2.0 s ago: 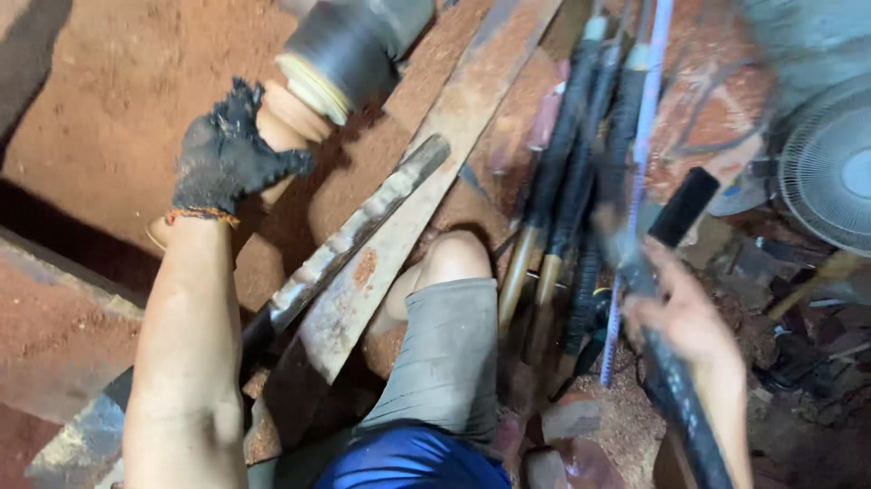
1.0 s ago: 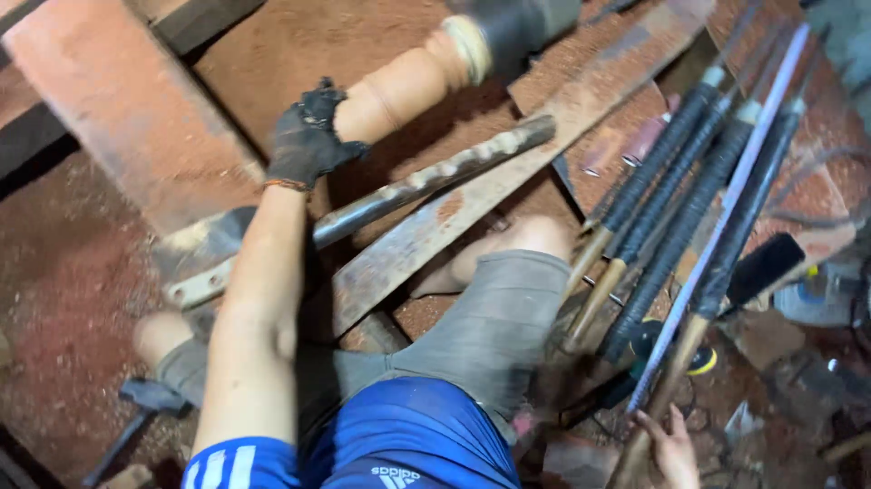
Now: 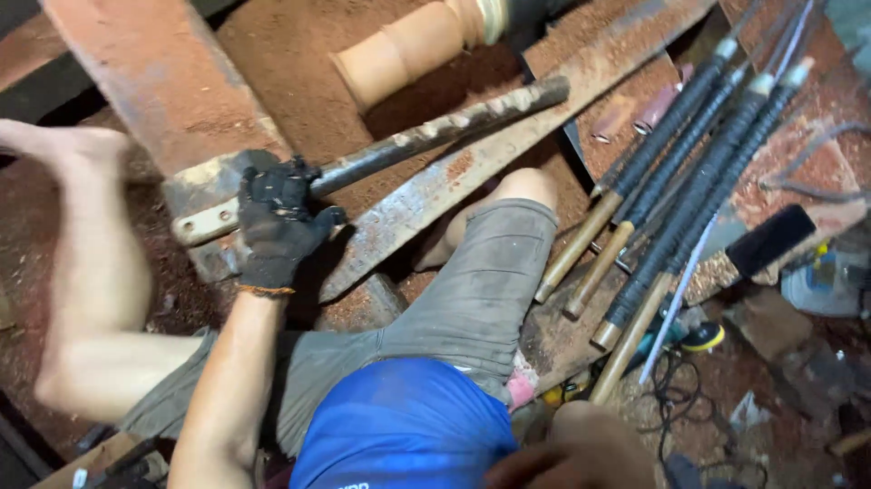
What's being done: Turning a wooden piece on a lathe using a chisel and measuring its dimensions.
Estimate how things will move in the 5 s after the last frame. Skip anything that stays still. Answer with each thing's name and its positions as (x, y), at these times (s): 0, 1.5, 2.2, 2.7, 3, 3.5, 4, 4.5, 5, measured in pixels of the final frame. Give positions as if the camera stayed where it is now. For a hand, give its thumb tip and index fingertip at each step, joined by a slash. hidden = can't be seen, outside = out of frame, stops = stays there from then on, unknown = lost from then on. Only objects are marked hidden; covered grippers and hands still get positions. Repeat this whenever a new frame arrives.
flat steel scraper blade: hidden (577, 220) (451, 235) (449, 197) (443, 210) (436, 209) stops
left hand: (340, 216)/(315, 173) (361, 170)/(340, 122) (406, 246)/(386, 228) (420, 174)/(421, 169) (452, 221)/(445, 222) (458, 197)/(450, 206) (453, 196)/(445, 201) (451, 199)/(446, 198) (450, 203)/(442, 212)

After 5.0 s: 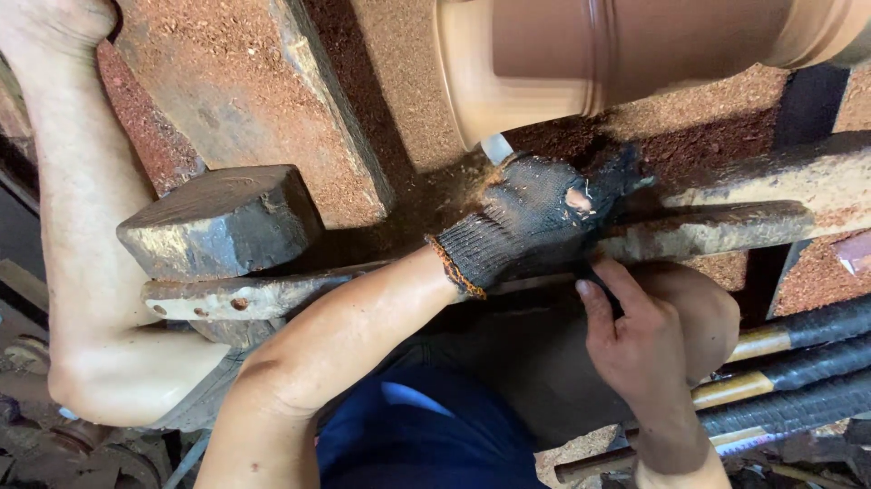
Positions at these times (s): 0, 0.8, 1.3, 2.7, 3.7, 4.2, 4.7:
left hand: (584, 211)/(564, 209) (595, 204)/(568, 207) (598, 194)/(571, 207) (602, 190)/(583, 201) (599, 205)/(576, 212) (602, 204)/(576, 210) (606, 204)/(571, 211)

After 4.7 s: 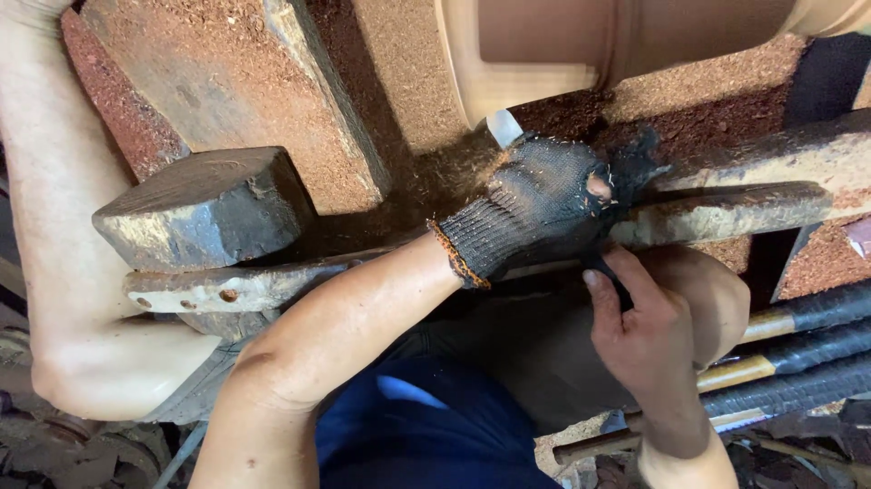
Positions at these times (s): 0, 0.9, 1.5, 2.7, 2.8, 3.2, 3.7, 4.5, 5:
flat steel scraper blade: (555, 200) (556, 195) (547, 196) (538, 196) (538, 196) (538, 194) (540, 192) (557, 193) (547, 261)
left hand: (615, 196)/(576, 202) (602, 198)/(586, 187) (592, 180)/(575, 177) (591, 168)/(576, 180) (588, 169)/(583, 171) (584, 172)/(582, 174) (584, 182)/(574, 184) (604, 193)/(586, 167) (572, 218)/(595, 184)
right hand: (593, 273)/(605, 251) (578, 273)/(592, 243) (579, 270)/(591, 239) (585, 264)/(594, 240) (584, 263)/(592, 240) (586, 264)/(592, 238) (582, 264)/(591, 235) (584, 269)/(597, 236) (549, 299)/(569, 261)

